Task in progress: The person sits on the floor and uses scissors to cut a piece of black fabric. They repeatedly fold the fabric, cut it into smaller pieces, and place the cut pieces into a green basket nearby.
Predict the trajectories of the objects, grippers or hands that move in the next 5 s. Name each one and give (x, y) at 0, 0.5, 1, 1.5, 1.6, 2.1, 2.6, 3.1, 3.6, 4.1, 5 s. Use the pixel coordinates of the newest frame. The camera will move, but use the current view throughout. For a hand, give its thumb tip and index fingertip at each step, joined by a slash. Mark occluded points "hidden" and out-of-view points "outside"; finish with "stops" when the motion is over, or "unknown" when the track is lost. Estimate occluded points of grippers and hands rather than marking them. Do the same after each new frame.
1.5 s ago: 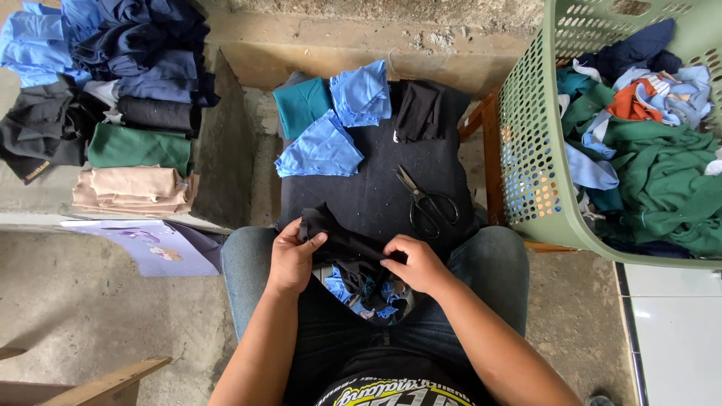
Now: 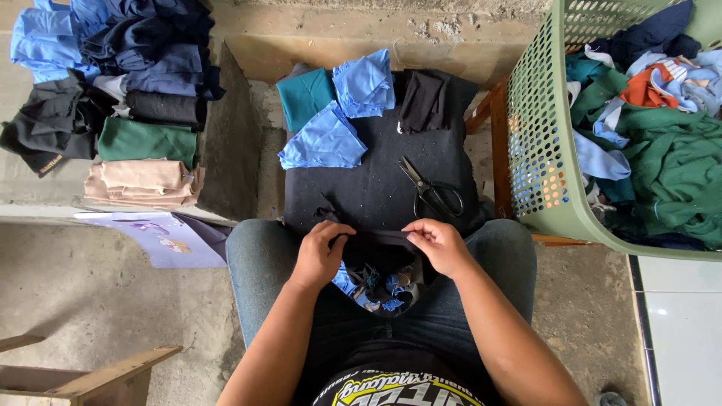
black fabric piece: (372, 240) (371, 242) (375, 239) (404, 243) (410, 243) (395, 228) (371, 223) (359, 234) (368, 217) (380, 205) (393, 198)
left hand: (343, 238)/(354, 233) (351, 245)/(363, 237) (350, 256)/(351, 251) (401, 270)/(396, 233) (391, 257)/(394, 252) (348, 228)/(341, 215) (315, 207)/(309, 199) (338, 206)/(346, 193) (301, 191)/(311, 180) (301, 194)/(285, 160) (369, 240)/(358, 219)
right hand: (409, 238)/(403, 231) (403, 242)/(395, 240) (408, 231)/(408, 232) (420, 218)/(413, 218) (424, 215)/(417, 213) (449, 193)/(443, 196) (436, 212)/(440, 200) (376, 223)/(378, 216) (423, 212)/(423, 211) (450, 179)/(461, 155) (454, 234)/(462, 195)

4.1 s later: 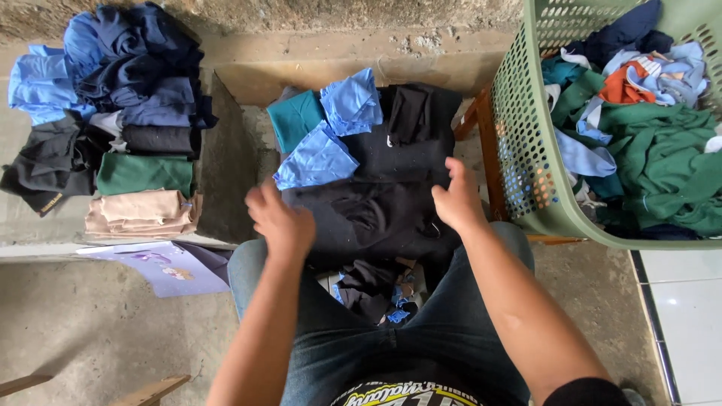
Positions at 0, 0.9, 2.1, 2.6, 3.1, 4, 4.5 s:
black fabric piece: (370, 218) (382, 210) (373, 214) (367, 216) (354, 216) stops
black-handled scissors: hidden hidden (425, 267) (402, 259) (407, 265) (391, 268) (390, 268)
left hand: (291, 211)/(274, 179) (361, 252)/(350, 233) (355, 249)/(348, 212) (352, 249)/(344, 213) (357, 260)/(357, 233) (365, 272)/(369, 240) (364, 276)/(365, 250)
right hand: (437, 188)/(447, 163) (446, 241)/(451, 203) (422, 287)/(420, 267) (404, 279)/(386, 261) (401, 289)/(397, 259) (387, 292)/(384, 266) (394, 293)/(385, 275)

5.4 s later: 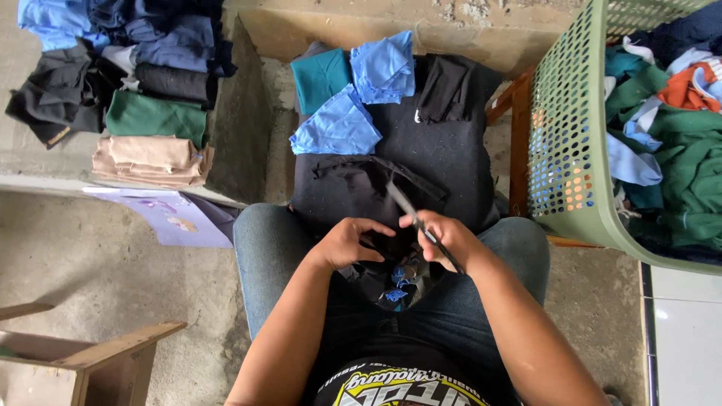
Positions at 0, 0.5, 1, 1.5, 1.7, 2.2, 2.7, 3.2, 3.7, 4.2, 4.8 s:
black fabric piece: (376, 197) (386, 198) (385, 198) (367, 198) (377, 212) (379, 203) (390, 219) (407, 219) (402, 239) (390, 218) (387, 221)
black-handled scissors: (423, 227) (461, 187) (457, 182) (463, 181) stops
left hand: (382, 259)/(390, 234) (349, 204)/(351, 199) (350, 210)/(348, 208) (357, 235)/(345, 237) (351, 209)/(340, 211) (373, 220)/(367, 211) (363, 208)/(361, 211) (381, 242)/(377, 235) (399, 233)/(401, 209) (389, 215)/(389, 214) (391, 215)/(377, 227)
right hand: (419, 263)/(406, 229) (452, 208)/(478, 186) (458, 199)/(468, 181) (413, 205)/(416, 197) (424, 228)/(423, 234) (388, 204)/(390, 187) (417, 198)/(419, 191) (435, 185)/(427, 170) (412, 204)/(394, 186) (409, 194)/(420, 169) (385, 229)/(394, 221)

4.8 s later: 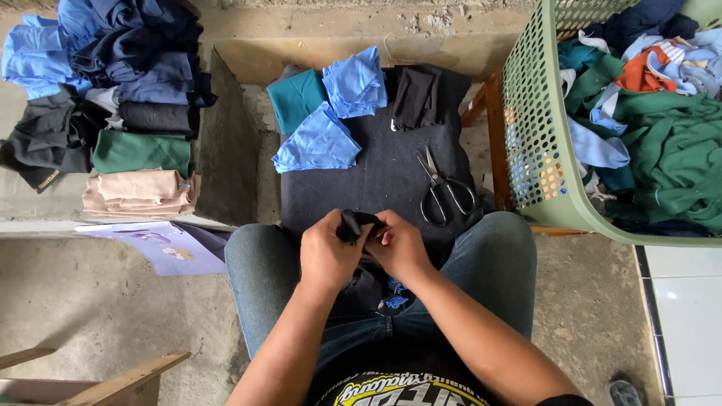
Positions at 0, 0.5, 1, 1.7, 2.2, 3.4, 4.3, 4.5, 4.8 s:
black fabric piece: (361, 231) (363, 239) (353, 227) (354, 225) (352, 223) (353, 219) (367, 214) (375, 216) (374, 212)
black-handled scissors: (440, 184) (440, 184) (440, 184) (440, 184) (440, 184) (405, 219) (433, 189) (433, 205) (440, 202)
left hand: (361, 224)/(349, 237) (375, 229)/(350, 243) (341, 204)/(350, 212) (313, 197)/(308, 195) (313, 202)/(308, 199) (323, 222)/(323, 194) (325, 203)/(323, 182) (339, 204)/(338, 187) (334, 209)/(343, 178)
right hand: (362, 238)/(370, 230) (376, 236)/(369, 227) (368, 253)/(371, 217) (400, 232)/(401, 231) (416, 217)/(421, 215) (406, 236)/(412, 223) (428, 210)/(441, 193) (432, 215)/(439, 204) (441, 217)/(446, 204)

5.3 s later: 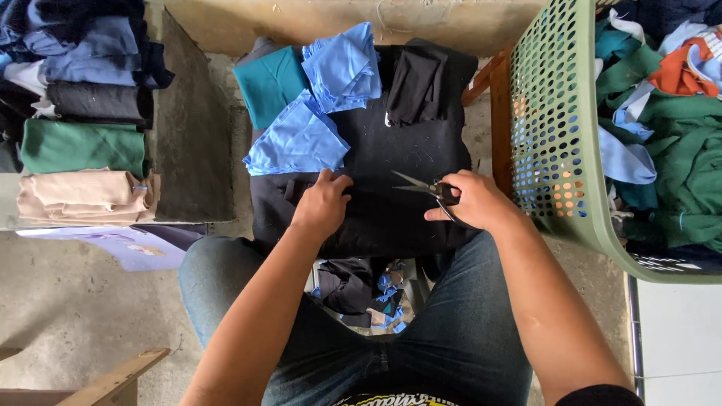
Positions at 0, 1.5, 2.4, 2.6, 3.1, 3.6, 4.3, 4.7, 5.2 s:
black-handled scissors: (438, 193) (422, 208) (419, 210) (420, 212) (422, 209) (418, 211) (406, 210) (407, 210) (416, 210)
left hand: (346, 198)/(348, 186) (357, 198)/(360, 195) stops
right hand: (429, 218)/(443, 190) (434, 225)/(433, 199) (430, 227)/(430, 204) (432, 227)/(430, 205) (429, 223)/(429, 203) (424, 233)/(432, 209) (410, 229)/(418, 208) (413, 230)/(419, 208) (416, 239)/(430, 207)

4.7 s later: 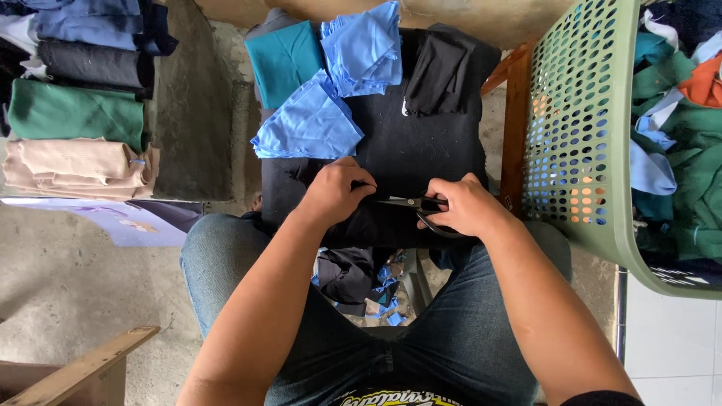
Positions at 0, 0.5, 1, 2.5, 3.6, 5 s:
black fabric piece: (381, 215) (380, 216) (378, 214) (364, 212) stops
black-handled scissors: (420, 204) (430, 205) (412, 198) (395, 193) (380, 190) (392, 189)
left hand: (372, 190)/(373, 186) (370, 187)/(372, 183) (369, 185)/(371, 182) (334, 187)/(342, 175) (342, 182)/(344, 179) (320, 182)/(319, 176)
right hand: (422, 225)/(431, 202) (427, 235)/(442, 203) (409, 229)/(423, 193) (393, 222)/(412, 192) (368, 219)/(392, 187) (386, 220)/(407, 190)

